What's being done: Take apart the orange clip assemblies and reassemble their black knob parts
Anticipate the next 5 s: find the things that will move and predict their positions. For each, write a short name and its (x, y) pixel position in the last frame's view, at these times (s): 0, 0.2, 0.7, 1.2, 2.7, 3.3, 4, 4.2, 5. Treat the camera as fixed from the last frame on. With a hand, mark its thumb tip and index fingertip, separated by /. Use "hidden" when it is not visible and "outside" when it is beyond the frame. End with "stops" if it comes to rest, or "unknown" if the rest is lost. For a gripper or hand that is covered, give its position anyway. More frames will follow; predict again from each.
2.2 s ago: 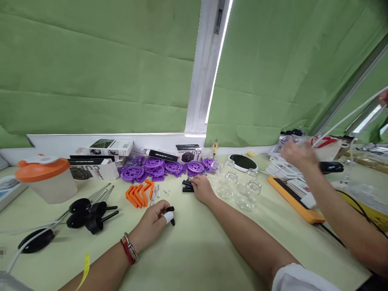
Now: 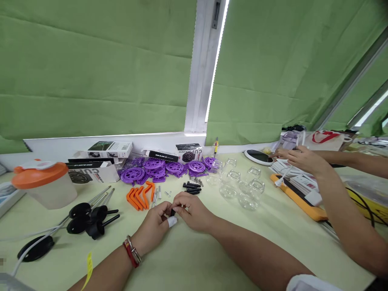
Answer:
small metal spring: hidden hidden hidden hidden hidden hidden hidden (201, 180) (179, 206)
right hand: (177, 208)/(172, 212) (190, 192)/(185, 192) (205, 186)/(202, 185) (206, 185)/(202, 184) (205, 185)/(205, 186) (206, 185)/(205, 186) (205, 181)/(201, 179) (204, 182)/(201, 180) (181, 207)/(178, 205)

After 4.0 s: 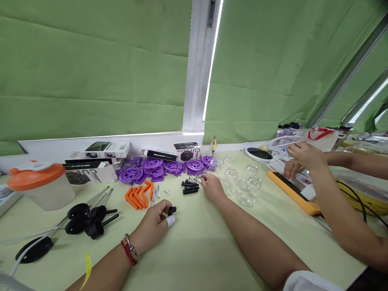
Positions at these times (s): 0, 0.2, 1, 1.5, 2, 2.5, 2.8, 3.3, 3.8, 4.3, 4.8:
black plastic knob part: (172, 210) (172, 210) (172, 212) (172, 212) (174, 215) (173, 216) (173, 216) (174, 215) (174, 214) (172, 213) (165, 225)
small metal spring: hidden (200, 178) (177, 204) (178, 208) (179, 207) (180, 207) (180, 206) (177, 202) (175, 207) hidden hidden
left hand: (175, 216)/(172, 215) (175, 216)/(173, 215) (175, 217)/(176, 219) (176, 218)/(179, 219) (178, 221)/(180, 219) (179, 222)/(180, 222) (179, 222)/(180, 222) (178, 221)/(180, 221) (178, 222)/(179, 219) (178, 220)/(179, 216) (163, 214)/(167, 207)
right hand: (203, 179)/(200, 177) (202, 180)/(199, 178) (180, 205)/(177, 203) (179, 207)/(176, 204) (185, 199)/(182, 197) (204, 183)/(204, 186) (200, 182)/(199, 185) (180, 199)/(180, 197) (176, 205)/(177, 208) (174, 217)/(172, 216) (169, 213)/(164, 213)

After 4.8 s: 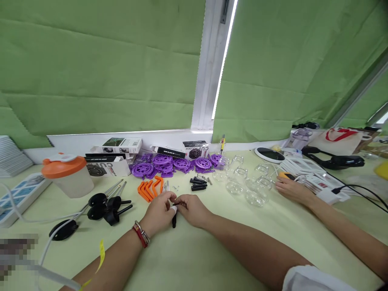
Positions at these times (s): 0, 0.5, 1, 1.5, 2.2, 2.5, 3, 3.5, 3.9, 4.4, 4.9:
black plastic knob part: (199, 188) (198, 190) (196, 191) (183, 206) (181, 210) (182, 211) (181, 208) stops
left hand: (173, 207)/(177, 201) (172, 208)/(173, 205) (171, 206)/(172, 204) (178, 209)/(188, 206) (186, 212)/(187, 211) (186, 215)/(187, 214) (187, 211)/(188, 212) stops
right hand: (179, 206)/(174, 206) (192, 193)/(190, 191) (199, 194)/(197, 191) (186, 210)/(183, 209) (204, 179)/(199, 179) (201, 178)/(198, 179) (200, 178)/(197, 179) (198, 176)/(197, 178) (188, 202)/(183, 205) (187, 202)/(182, 205) (215, 183)/(211, 182)

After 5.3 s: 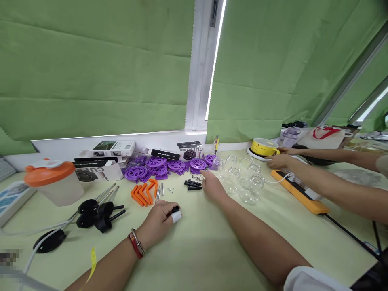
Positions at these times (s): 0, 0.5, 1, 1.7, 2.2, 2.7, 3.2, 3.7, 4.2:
black plastic knob part: (175, 209) (172, 210) (173, 208) (175, 216) (173, 215) (175, 221) stops
black plastic knob part: hidden hidden hidden (195, 188) (195, 188) (193, 188) (182, 194) (177, 205) (179, 209)
left hand: (180, 213)/(180, 215) (180, 212)/(178, 219) (177, 212)/(179, 215) (168, 223)/(168, 207) (164, 217)/(164, 216) (162, 213)/(161, 214) (168, 205)/(171, 195) (178, 210)/(181, 208) (180, 211)/(183, 210)
right hand: (206, 182)/(200, 175) (179, 207)/(173, 199) (179, 211)/(175, 209) (174, 209)/(174, 206) (169, 211)/(171, 207) (197, 191)/(195, 187) (186, 197)/(184, 197) (180, 212)/(179, 212) (203, 180)/(199, 180)

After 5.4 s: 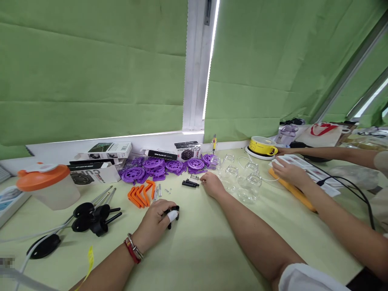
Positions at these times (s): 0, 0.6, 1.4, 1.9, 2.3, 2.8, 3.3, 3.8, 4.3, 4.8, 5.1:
small metal spring: hidden hidden hidden hidden hidden hidden hidden hidden (197, 182) (177, 194) (176, 197)
right hand: (204, 182)/(200, 181) (205, 184)/(201, 185) (183, 194)/(181, 196) (177, 205)/(174, 206) (178, 205)/(174, 207) (204, 178)/(199, 176) (204, 181)/(199, 179) (197, 180)/(195, 181) (199, 182)/(198, 183) (183, 197)/(173, 186) (182, 202)/(172, 194)

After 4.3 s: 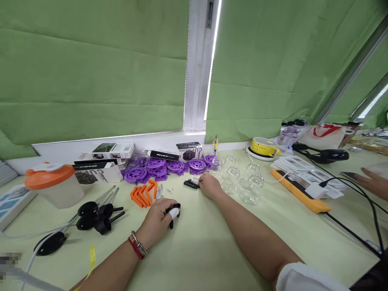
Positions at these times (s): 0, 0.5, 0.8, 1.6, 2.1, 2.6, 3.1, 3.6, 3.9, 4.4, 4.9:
black plastic knob part: (175, 206) (175, 207) (175, 207) (174, 207) (174, 206) (178, 212) (175, 214) (172, 215) (172, 215) (172, 215) hidden
black plastic knob part: hidden hidden hidden (190, 186) (190, 186) (190, 186) (190, 186) (190, 186) (189, 186) (176, 200) (175, 210)
small metal spring: (198, 183) (179, 193) (178, 197) (179, 200) hidden hidden hidden hidden hidden hidden hidden
left hand: (177, 209)/(180, 209) (176, 209)/(180, 208) (176, 210)/(180, 208) (175, 209)/(179, 211) (176, 210)/(180, 209) (174, 210)/(176, 203) (177, 227)/(176, 201) (176, 223)/(180, 204) (175, 224)/(180, 205) (171, 209)/(174, 191) (176, 213)/(179, 214)
right hand: (200, 183)/(200, 184) (185, 197)/(175, 186) (184, 202)/(174, 193) (181, 206)/(176, 198) (182, 206)/(179, 205) (178, 204)/(176, 202) (176, 204)/(173, 205) (189, 191)/(186, 189) (193, 190)/(192, 189) (182, 202)/(180, 203) (194, 184)/(191, 184)

